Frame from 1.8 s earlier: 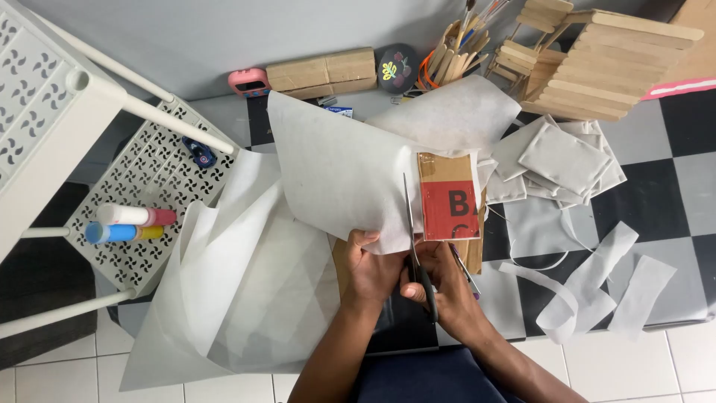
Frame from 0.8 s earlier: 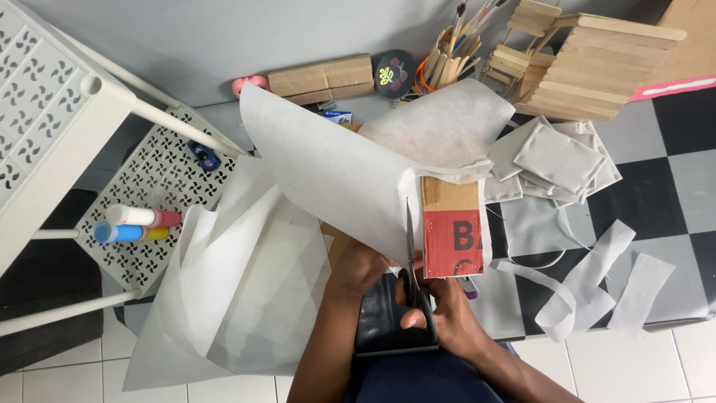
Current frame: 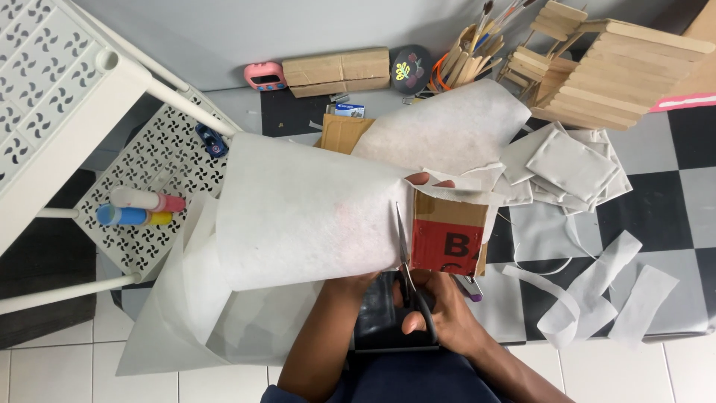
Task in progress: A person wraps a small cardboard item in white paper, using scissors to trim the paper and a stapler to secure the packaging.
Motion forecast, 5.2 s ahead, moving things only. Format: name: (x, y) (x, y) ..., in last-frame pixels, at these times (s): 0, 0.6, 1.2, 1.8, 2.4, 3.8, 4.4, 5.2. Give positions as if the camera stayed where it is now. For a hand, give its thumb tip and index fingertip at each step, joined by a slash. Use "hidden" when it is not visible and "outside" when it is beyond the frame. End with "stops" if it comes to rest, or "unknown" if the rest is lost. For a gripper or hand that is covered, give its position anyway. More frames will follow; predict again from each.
black-handled scissors: (407, 275) (405, 272) (405, 272) (411, 257) (415, 262) (408, 271) stops
white paper sheet: (310, 213) (313, 217) (312, 224) (340, 171) (342, 184) (332, 197) (332, 198) (330, 212)
left hand: (386, 241)/(394, 204) (396, 233)/(406, 194) (405, 233)/(413, 190) (360, 271)/(370, 210) (385, 238)/(389, 284) (376, 259)/(391, 302) (374, 263)/(395, 296) (381, 269)/(392, 308)
right hand: (411, 324)/(405, 309) (413, 322)/(397, 270) (413, 325)/(400, 276) (407, 295)/(401, 295) (416, 307)/(400, 271) (409, 319)/(405, 277) (407, 318)/(402, 301) (406, 316)/(403, 303)

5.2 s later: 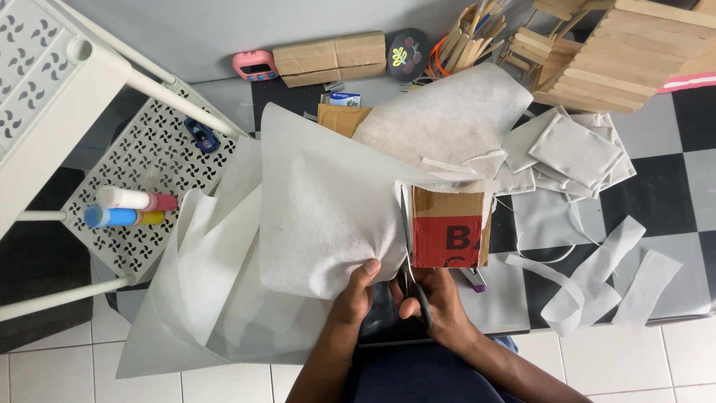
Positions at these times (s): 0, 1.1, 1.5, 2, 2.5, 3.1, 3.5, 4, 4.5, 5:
black-handled scissors: (408, 266) (410, 270) (410, 270) (413, 266) (398, 271) (453, 304) (518, 247) (498, 200) stops
red and brown cardboard piece: (446, 227) (448, 240) (448, 243) (452, 246) (433, 239) (423, 254) (423, 266) (385, 226) (403, 218) (391, 198)
white paper sheet: (328, 207) (328, 213) (332, 219) (335, 218) (330, 179) (348, 141) (374, 146) (359, 130) stops
left hand: (382, 264)/(395, 302) (382, 271)/(402, 306) (383, 275)/(403, 311) (381, 277)/(395, 308) (332, 241)/(348, 223) (374, 224)/(344, 237) (420, 271)/(407, 212) (367, 223)/(361, 214) (371, 212)/(369, 189) (404, 234)/(388, 205)
right hand: (411, 312)/(405, 298) (409, 313)/(408, 310) (409, 312)/(409, 310) (415, 312)/(406, 306) (412, 317)/(385, 279) (511, 325)/(419, 317) (498, 285)/(508, 207) (511, 230)/(523, 205) (416, 240)/(429, 229) (415, 220)/(420, 224)

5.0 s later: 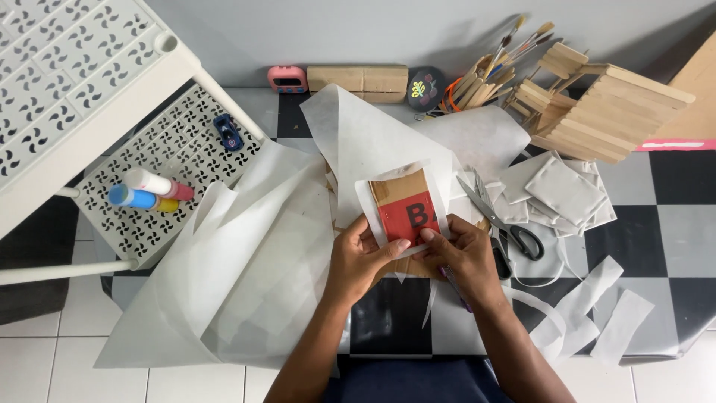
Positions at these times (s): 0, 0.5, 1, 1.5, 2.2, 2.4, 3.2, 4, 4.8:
red and brown cardboard piece: (405, 208) (386, 229) (386, 237) (389, 231) (404, 218) (402, 217) (399, 219) (401, 212) (413, 226)
purple stapler: (452, 282) hidden hidden hidden hidden hidden hidden (463, 261) (455, 271)
left hand: (415, 243)/(400, 216) (388, 254)/(379, 226) (387, 263)/(380, 242) (388, 254)/(380, 229) (404, 248)/(397, 229) (402, 246)/(399, 236) (400, 243)/(401, 240) (399, 248)/(389, 232) (422, 257)/(412, 239)
right hand: (422, 233)/(426, 238) (408, 249)/(422, 221) (405, 267)/(401, 273) (405, 262)/(410, 264) (411, 260)/(412, 253) (414, 270)/(414, 250) (406, 264)/(413, 244) (429, 258)/(455, 242) (431, 265)/(434, 255)

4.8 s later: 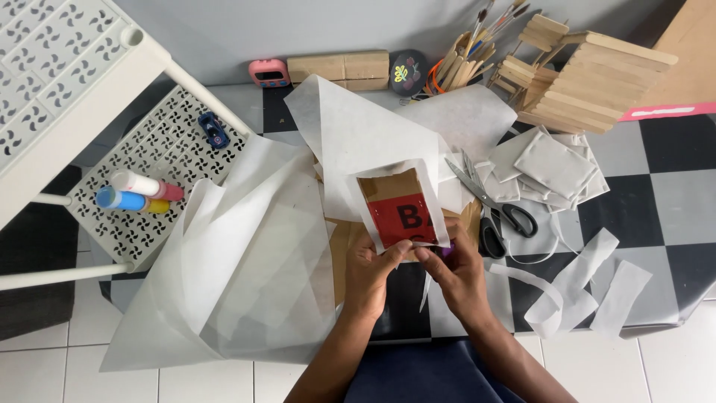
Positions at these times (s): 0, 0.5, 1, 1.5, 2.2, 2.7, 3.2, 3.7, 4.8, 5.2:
red and brown cardboard piece: (399, 209) (409, 196) (392, 202) (400, 202) (411, 218) (391, 202) (388, 208) (389, 206) (409, 199) (400, 197)
purple stapler: (445, 251) (456, 241) (460, 241) (448, 240) (448, 252) (449, 245) (439, 246) (446, 246) (455, 242) (445, 238)
left hand: (412, 240)/(402, 223) (394, 244)/(409, 238) (404, 239)/(397, 232) (408, 224)/(401, 228) (412, 235)/(413, 237) (401, 227)/(393, 228) (389, 231)/(393, 233) (406, 236)/(403, 235) (414, 227)/(412, 240) (399, 237)/(397, 238)
right hand: (421, 247)/(424, 237) (447, 227)/(442, 243) (434, 230)/(437, 225) (415, 238)/(427, 241) (427, 238)/(428, 238) (419, 246)/(427, 241) (408, 244)/(411, 239) (416, 245)/(418, 239) (430, 238)/(433, 236) (422, 240)/(429, 237)

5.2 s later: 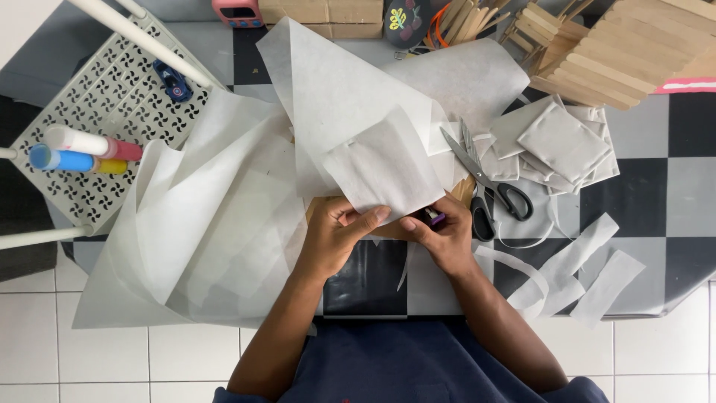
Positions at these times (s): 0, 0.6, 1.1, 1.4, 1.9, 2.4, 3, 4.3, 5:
red and brown cardboard piece: (384, 169) (385, 164) (366, 161) (361, 160) (368, 168) (366, 169) (366, 172) (365, 180) (371, 197)
purple stapler: (431, 217) (426, 212) (397, 220) (400, 216) (398, 212) (398, 212) (396, 212) (429, 198) (433, 204)
left hand: (379, 215)/(377, 215) (395, 212)/(385, 201) (370, 203)/(358, 197) (376, 201)/(369, 195) (378, 208)/(368, 196) (374, 208)/(367, 201) (372, 211)/(364, 195) (351, 213)/(345, 206) (389, 214)/(374, 188)
right hand: (405, 218)/(414, 214) (403, 210)/(414, 188) (403, 203)/(391, 177) (403, 198)/(389, 191) (403, 209)/(400, 186) (401, 215)/(400, 196) (398, 211)/(399, 197) (410, 213)/(416, 184) (401, 202)/(414, 200)

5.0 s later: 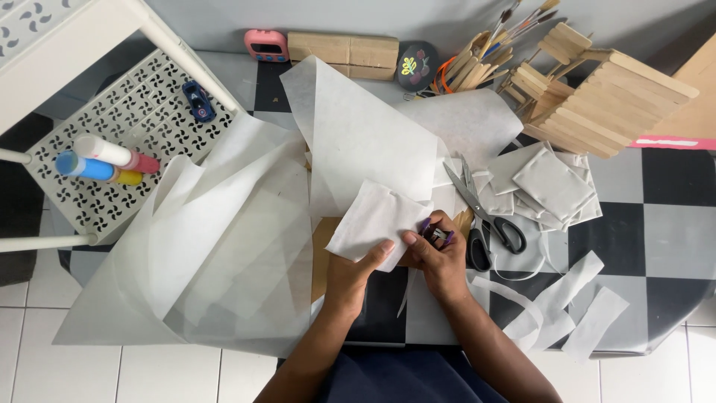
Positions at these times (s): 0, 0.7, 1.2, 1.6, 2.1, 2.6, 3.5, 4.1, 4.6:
red and brown cardboard piece: (378, 225) (364, 223) (386, 206) (364, 215) (362, 216) (356, 207) (347, 207) (347, 205) (348, 213)
purple stapler: (435, 235) (436, 241) (448, 257) (422, 286) (431, 251) (428, 247) (415, 275) (421, 271) (426, 247)
left hand: (398, 242)/(383, 217) (369, 235)/(361, 229) (363, 233)/(323, 199) (382, 236)/(391, 243) (394, 240)/(385, 219) (395, 237)/(374, 214) (388, 228)/(375, 215) (390, 229)/(377, 217) (394, 236)/(381, 215)
right hand: (406, 231)/(418, 230) (406, 237)/(413, 232) (420, 233)/(423, 230) (388, 260)/(399, 250) (399, 239)/(408, 238) (396, 236)/(404, 232) (396, 238)/(388, 241) (392, 242)/(388, 238) (396, 235)/(396, 233)

